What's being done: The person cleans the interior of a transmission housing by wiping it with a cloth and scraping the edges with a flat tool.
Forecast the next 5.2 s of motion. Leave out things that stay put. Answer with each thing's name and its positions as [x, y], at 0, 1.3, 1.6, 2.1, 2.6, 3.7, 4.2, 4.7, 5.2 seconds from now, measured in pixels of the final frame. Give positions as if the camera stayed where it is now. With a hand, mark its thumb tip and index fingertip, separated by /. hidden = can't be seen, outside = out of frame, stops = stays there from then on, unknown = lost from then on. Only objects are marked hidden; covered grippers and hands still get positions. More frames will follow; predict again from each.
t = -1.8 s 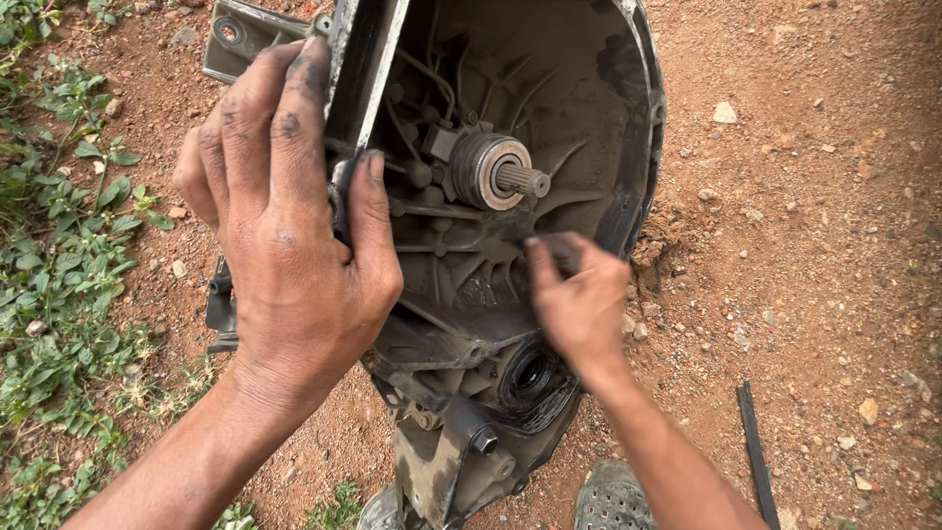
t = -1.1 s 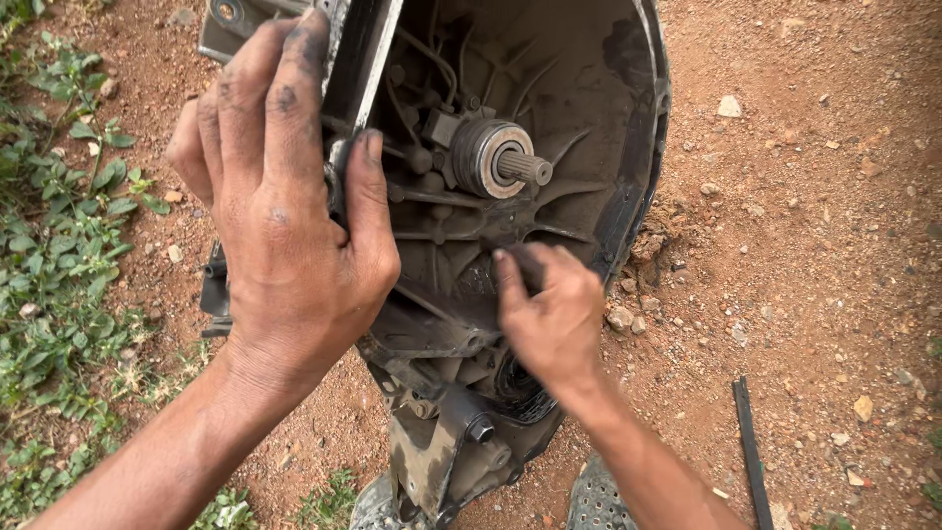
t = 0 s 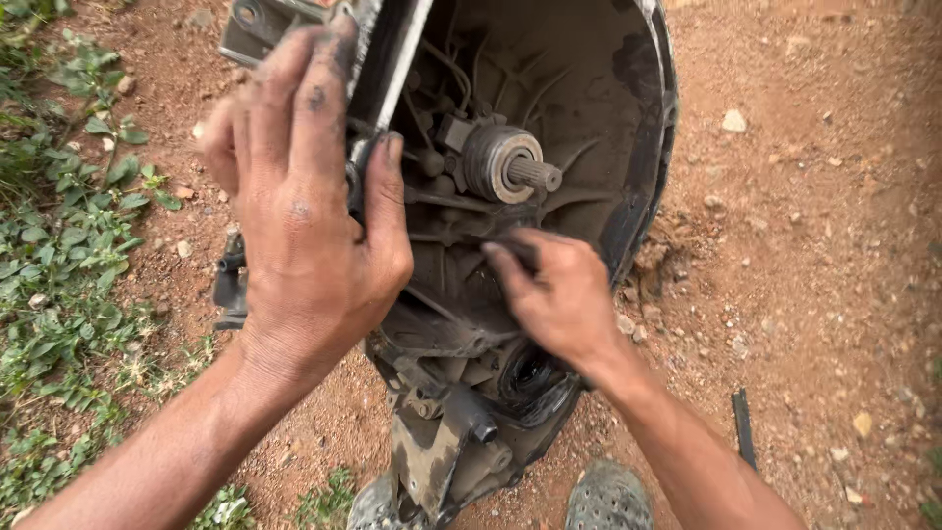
grey metal transmission housing: [497, 236] [485, 204] [508, 206] [475, 228] [436, 248] [451, 208] [471, 207] [479, 223] [487, 228]
dirty brown rag: [662, 250] [662, 250] [662, 250] [658, 110] [581, 217] outside outside [577, 154] [578, 254]
small dark flat scraper: [517, 253] [682, 257] [681, 253] hidden hidden hidden hidden hidden hidden
left hand: [384, 145]/[331, 32] [331, 154]/[296, 44] [377, 130]/[326, 20] [394, 138]/[350, 27] [406, 141]/[361, 18] [385, 127]/[333, 6] [395, 128]/[346, 2] [400, 135]/[357, 15] [406, 128]/[371, 14]
right hand: [498, 251]/[498, 246] [679, 270]/[671, 267] [671, 250]/[698, 217] [659, 129]/[684, 97] [616, 195]/[605, 161] [546, 44]/[512, 13] [543, 71]/[492, 58] [579, 148]/[583, 123] [618, 248]/[568, 218]

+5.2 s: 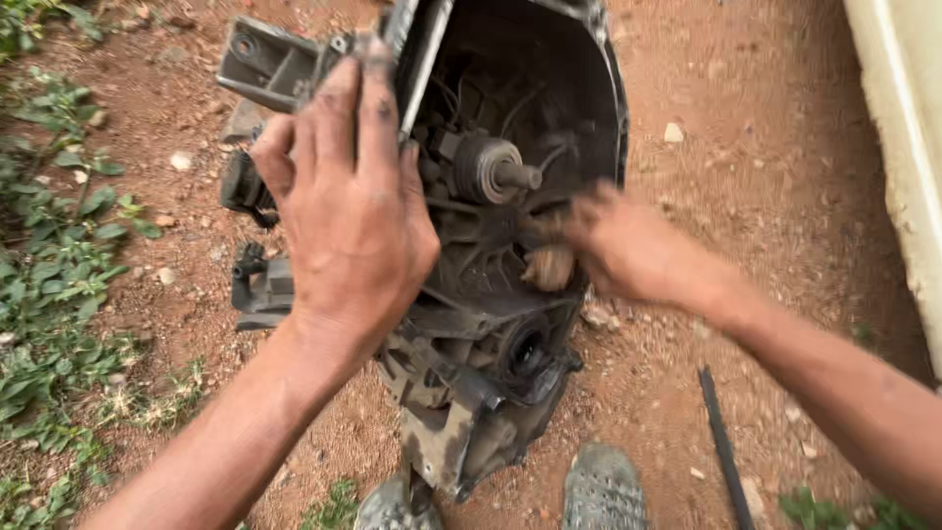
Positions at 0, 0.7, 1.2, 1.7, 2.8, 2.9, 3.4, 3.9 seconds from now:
grey metal transmission housing: [471, 233] [476, 230] [476, 222] [485, 221] [473, 229] [479, 234] [450, 243] [466, 238]
dirty brown rag: [551, 253] [571, 140] [580, 127] [503, 107] [547, 207] [593, 195] [584, 182] [595, 145]
left hand: [394, 149]/[362, 54] [406, 147]/[372, 64] [402, 157]/[368, 56] [406, 164]/[373, 63] [398, 149]/[363, 59] [394, 150]/[357, 59] [387, 141]/[368, 63] [390, 139]/[365, 59]
right hand: [586, 247]/[539, 222] [514, 197]/[515, 143] [515, 190]/[513, 141] [530, 135]/[510, 104] [569, 232]/[561, 191] [603, 222]/[585, 192] [529, 237]/[528, 193] [548, 196]/[551, 166]

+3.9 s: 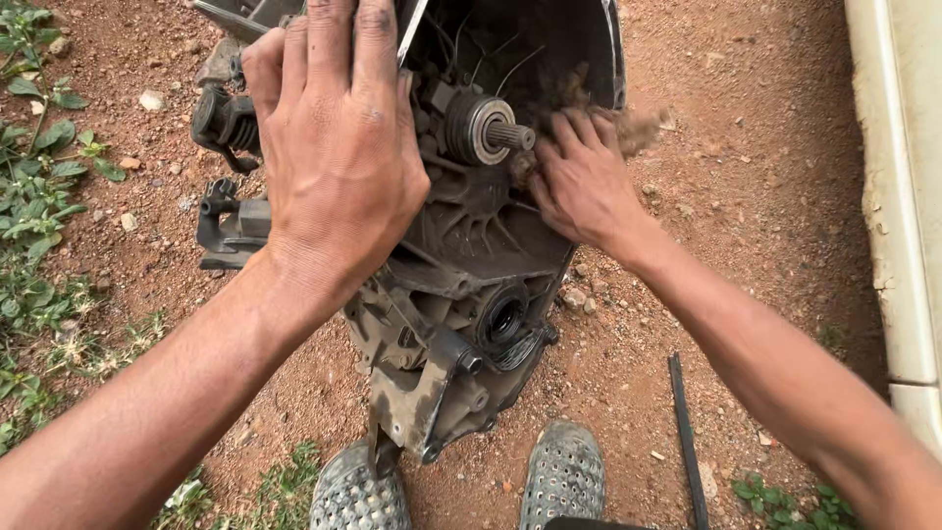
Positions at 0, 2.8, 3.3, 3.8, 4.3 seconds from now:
grey metal transmission housing: [459, 196] [448, 209] [452, 207] [456, 222] [513, 195]
dirty brown rag: [589, 125] [553, 183] [529, 215] [523, 231] [753, 219]
left hand: [386, 83]/outside [374, 102]/[394, 49] [404, 90]/[403, 79] [395, 100]/[408, 76] [371, 136]/[370, 110]
right hand: [538, 176]/[543, 147] [566, 203]/[601, 192] [565, 230]/[590, 244] [550, 242]/[550, 244] [752, 259]/[751, 229]

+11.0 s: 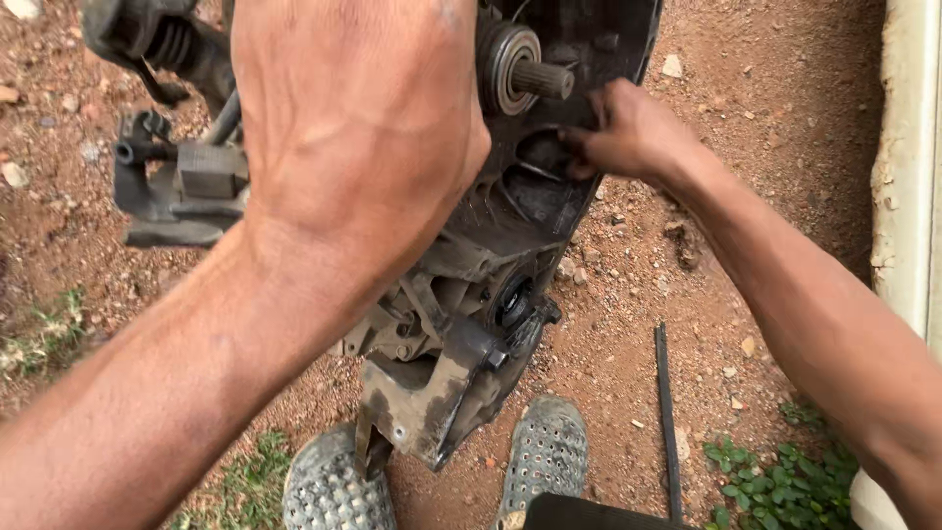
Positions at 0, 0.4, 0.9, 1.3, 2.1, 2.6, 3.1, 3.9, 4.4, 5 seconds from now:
grey metal transmission housing: [478, 177] [529, 110] [581, 84] [566, 81] [508, 106] [494, 152] [501, 153] [503, 147] [500, 132] [511, 89]
small dark flat scraper: [567, 147] [617, 138] [592, 116] [602, 141] [616, 132] [586, 184] [584, 175] [600, 120] [588, 73] [607, 26]
left hand: [401, 18]/outside [382, 30]/outside [416, 33]/outside [421, 45]/outside [423, 52]/outside [432, 63]/outside [438, 64]/[450, 12] [438, 52]/[437, 27] [448, 44]/[446, 28] [492, 31]/[473, 24]
right hand: [569, 145]/[575, 145] [618, 167]/[607, 155] [620, 157]/[605, 140] [613, 149]/[613, 143] [596, 153]/[617, 156] [637, 211]/[588, 200] [625, 203]/[582, 187] [616, 114]/[624, 128] [588, 73]/[590, 78] [582, 29]/[590, 48]

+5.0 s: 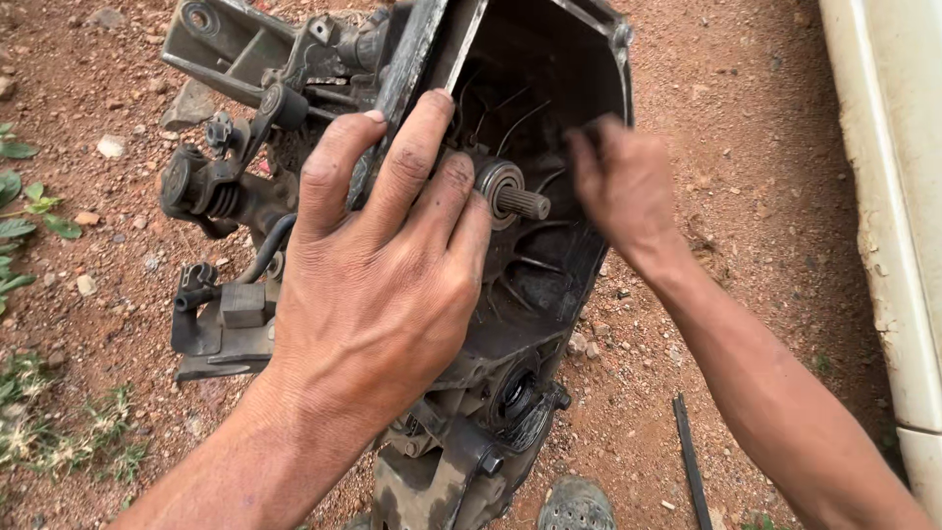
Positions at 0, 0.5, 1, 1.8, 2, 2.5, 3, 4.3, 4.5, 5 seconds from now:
grey metal transmission housing: [478, 258] [503, 239] [550, 239] [572, 240] [568, 251] [567, 243] [572, 234] [579, 243] [572, 249] [573, 240]
dirty brown rag: [702, 244] [702, 244] [702, 244] [702, 244] [702, 244] [702, 244] [702, 244] [457, 299] [577, 293] [546, 270]
small dark flat scraper: [592, 135] [571, 142] [548, 174] [581, 234] [553, 272] [572, 258] [620, 293] [694, 278] hidden hidden
left hand: [456, 217]/[442, 207] [454, 204]/[454, 190] [454, 206]/[469, 202] [468, 197]/[487, 192] [465, 198]/[486, 193] [463, 205]/[485, 186] [457, 191]/[492, 163] [460, 156]/[444, 54] [463, 152]/[448, 45] [471, 145]/[458, 40]
right hand: [569, 141]/[579, 154] [555, 151]/[554, 149] [564, 156]/[558, 153] [563, 248]/[551, 241] [556, 277]/[550, 268] [563, 278]/[560, 271] [618, 304]/[616, 295] [541, 286]/[512, 272] [616, 256]/[601, 237] [596, 282]/[551, 259]

